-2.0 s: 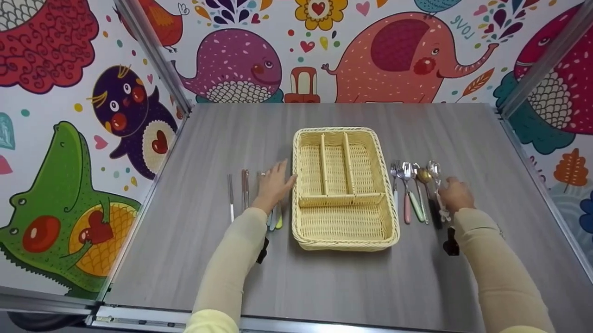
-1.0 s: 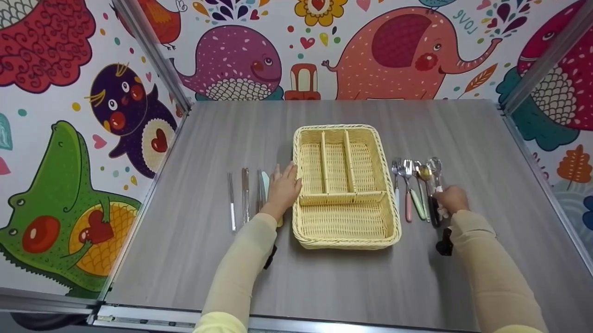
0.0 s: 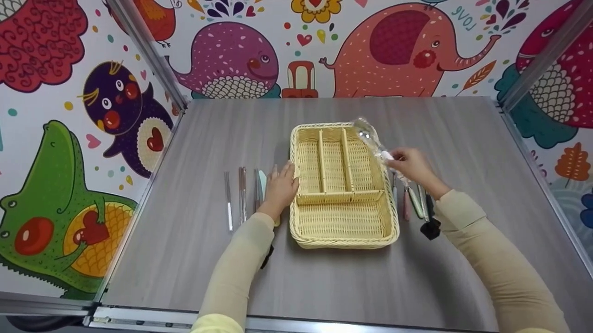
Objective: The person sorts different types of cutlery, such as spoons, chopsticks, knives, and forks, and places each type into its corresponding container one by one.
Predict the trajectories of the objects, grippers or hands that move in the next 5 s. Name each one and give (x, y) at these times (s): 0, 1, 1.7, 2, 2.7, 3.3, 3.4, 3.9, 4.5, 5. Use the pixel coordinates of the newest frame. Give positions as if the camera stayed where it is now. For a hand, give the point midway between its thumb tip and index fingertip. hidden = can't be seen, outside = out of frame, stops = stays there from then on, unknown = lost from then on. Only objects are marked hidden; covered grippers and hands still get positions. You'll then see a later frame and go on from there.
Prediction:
plastic-wrapped spoon with pink handle: (380, 151) (341, 229) (345, 234) stops
gold spoon with black handle: (429, 199) (429, 199) (429, 199) (429, 199) (429, 199) (430, 194) (430, 194) (432, 193) (433, 178) (380, 163)
right hand: (386, 166) (350, 236) (350, 240) (352, 238) (410, 175) (430, 198) (430, 198) (431, 198) (433, 181) (377, 168)

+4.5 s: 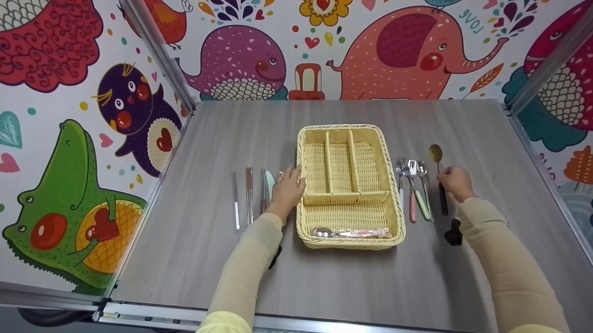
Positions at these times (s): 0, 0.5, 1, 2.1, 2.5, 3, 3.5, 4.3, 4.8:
gold spoon with black handle: (440, 179) (387, 165) (348, 200) (345, 223) stops
slim silver spoon: (427, 191) (427, 191) (427, 191) (427, 191) (427, 191) (427, 191) (427, 191) (426, 191) (433, 179)
right hand: (440, 183) (384, 169) (345, 206) (342, 223) (340, 223) (381, 156) (425, 195) (425, 202) (431, 191)

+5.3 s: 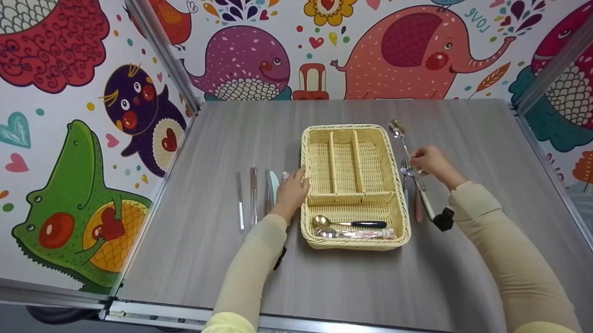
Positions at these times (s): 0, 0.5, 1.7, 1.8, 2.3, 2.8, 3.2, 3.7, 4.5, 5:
slim silver spoon: (410, 155) (370, 178) (347, 215) stops
fork with green handle: (423, 193) (423, 193) (423, 193) (423, 193) (423, 193) (423, 193) (423, 193) (421, 192) (423, 181) (403, 143)
right hand: (409, 166) (376, 186) (350, 213) (349, 214) (357, 198) (417, 166) (425, 193) (424, 200) (423, 191) (404, 157)

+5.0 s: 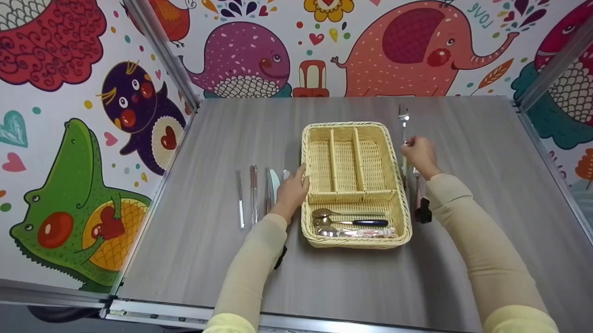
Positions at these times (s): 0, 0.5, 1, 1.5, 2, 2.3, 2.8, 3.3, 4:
fork with green handle: (405, 142) (370, 152) (369, 162) stops
fork with pink handle: (417, 190) (417, 190) (417, 190) (417, 190) (417, 190) (417, 190) (417, 190) (417, 187) (420, 173)
right hand: (405, 155) (371, 163) (375, 175) (374, 177) (376, 168) (399, 151) (422, 185) (418, 193) (423, 177)

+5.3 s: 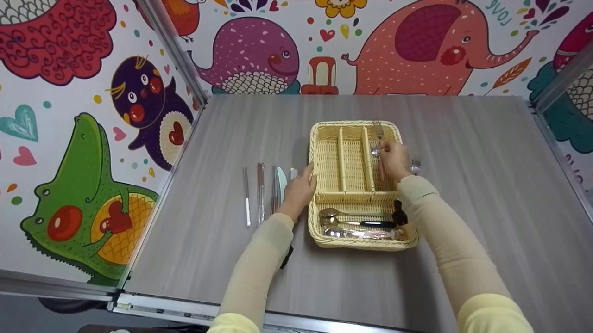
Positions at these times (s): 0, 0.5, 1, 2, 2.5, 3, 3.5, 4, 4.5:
fork with pink handle: (382, 154) (378, 161) (378, 166) stops
fork with pale blue handle: (416, 168) (416, 168) (416, 168) (416, 168) (418, 179) (419, 183) (427, 154) (388, 150) (376, 160)
right hand: (380, 154) (379, 165) (379, 176) (413, 166) unknown

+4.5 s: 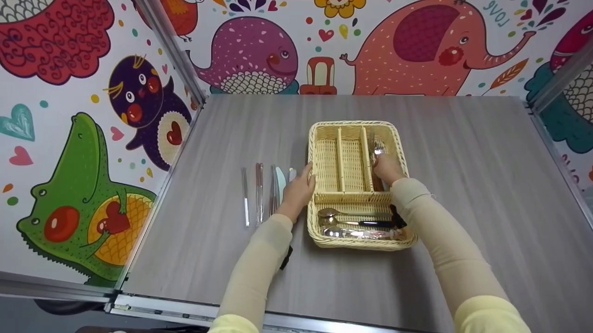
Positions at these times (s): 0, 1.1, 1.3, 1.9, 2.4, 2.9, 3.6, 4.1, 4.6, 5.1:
metal chopsticks with white handles: (246, 197) (246, 197) (246, 197) (246, 197) (246, 197) (246, 197) (246, 198) (267, 180) (320, 163) (336, 164)
left hand: (313, 172) (313, 172) (313, 172) (313, 172) (293, 174) (253, 194) (241, 207) (261, 187) (311, 170) (326, 167)
right hand: (378, 174) (381, 174) (387, 159) (402, 181) stops

